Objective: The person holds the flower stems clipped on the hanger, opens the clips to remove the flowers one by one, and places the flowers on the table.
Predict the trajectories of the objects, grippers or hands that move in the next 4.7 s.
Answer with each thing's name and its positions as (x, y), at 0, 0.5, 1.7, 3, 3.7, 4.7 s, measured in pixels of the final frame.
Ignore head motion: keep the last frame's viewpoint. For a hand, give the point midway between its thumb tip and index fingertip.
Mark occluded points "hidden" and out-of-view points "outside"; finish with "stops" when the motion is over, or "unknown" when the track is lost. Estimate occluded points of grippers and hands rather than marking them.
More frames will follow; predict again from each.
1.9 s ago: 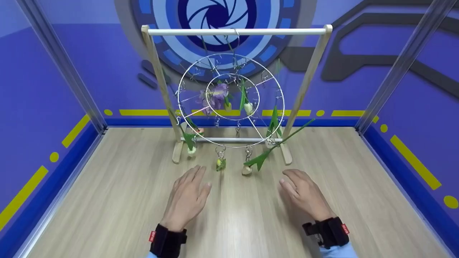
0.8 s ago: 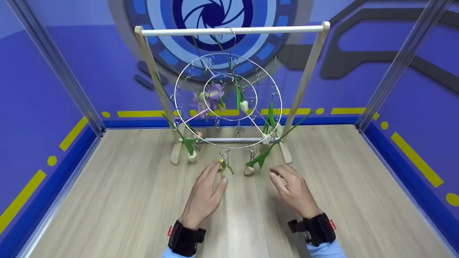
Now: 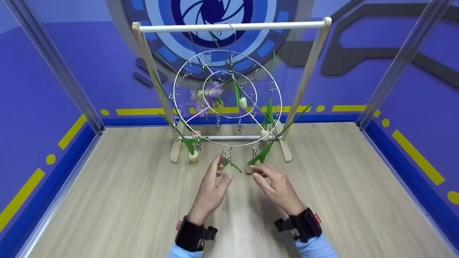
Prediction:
yellow tulip: (229, 163) (229, 163) (247, 168) stops
left hand: (229, 166) (232, 165) (241, 167) (245, 160) stops
right hand: (255, 175) (246, 173) (245, 173) (247, 172) (248, 173) (247, 176)

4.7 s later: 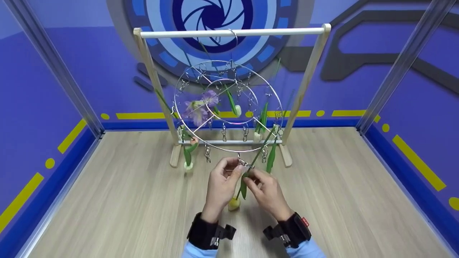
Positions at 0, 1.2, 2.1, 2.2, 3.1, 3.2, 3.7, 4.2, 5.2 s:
yellow tulip: (249, 172) (250, 171) (253, 169) (253, 169) (258, 170) (260, 168) (266, 168) (276, 167) (290, 165)
left hand: (244, 166) (244, 169) (242, 166) (242, 166) (246, 169) (246, 171) (248, 175) (251, 176) (256, 177)
right hand: (247, 181) (249, 181) (252, 179) (252, 179) (258, 175) (260, 175) (267, 174) (275, 172) (291, 170)

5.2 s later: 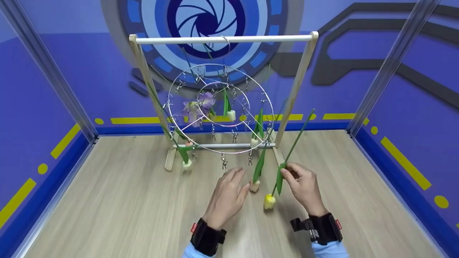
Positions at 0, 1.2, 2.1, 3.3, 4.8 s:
yellow tulip: (283, 167) (297, 170) (299, 176) (300, 183) (299, 182)
left hand: (250, 179) (253, 180) (262, 188) (268, 193) (263, 188)
right hand: (283, 172) (298, 173) (300, 180) (300, 184) (283, 177)

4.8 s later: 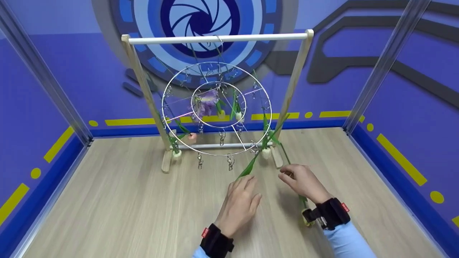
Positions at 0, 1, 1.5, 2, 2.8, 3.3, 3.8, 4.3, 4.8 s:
cream tulip: (253, 161) (253, 161) (253, 161) (252, 166) (254, 168) (253, 171) stops
left hand: (261, 187) (254, 181) (253, 179) (253, 180) (254, 180) (253, 178) (248, 172) (244, 167) (244, 168)
right hand: (281, 176) (262, 168) (256, 169) (256, 171) (253, 174) (252, 175) (251, 176) stops

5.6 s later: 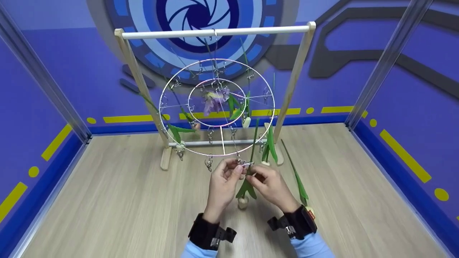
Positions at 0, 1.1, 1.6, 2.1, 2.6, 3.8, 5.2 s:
cream tulip: (250, 171) (248, 172) (249, 172) (250, 172) (252, 172) (259, 169) (279, 165)
left hand: (243, 166) (243, 167) (242, 168) (242, 167) (241, 166) (251, 175) (252, 175)
right hand: (249, 178) (249, 181) (249, 180) (250, 180) (252, 178) (259, 174) (279, 166)

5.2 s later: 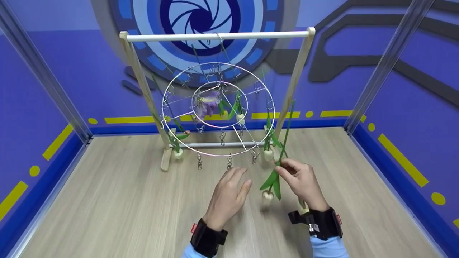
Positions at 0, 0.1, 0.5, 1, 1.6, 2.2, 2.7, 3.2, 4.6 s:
cream tulip: (278, 167) (281, 165) (290, 165) (301, 163) (305, 166) (313, 172) (311, 180) stops
left hand: (251, 176) (251, 176) (254, 177) stops
right hand: (278, 168) (280, 168) (289, 168) (301, 164) (307, 166) (316, 171) (312, 181) stops

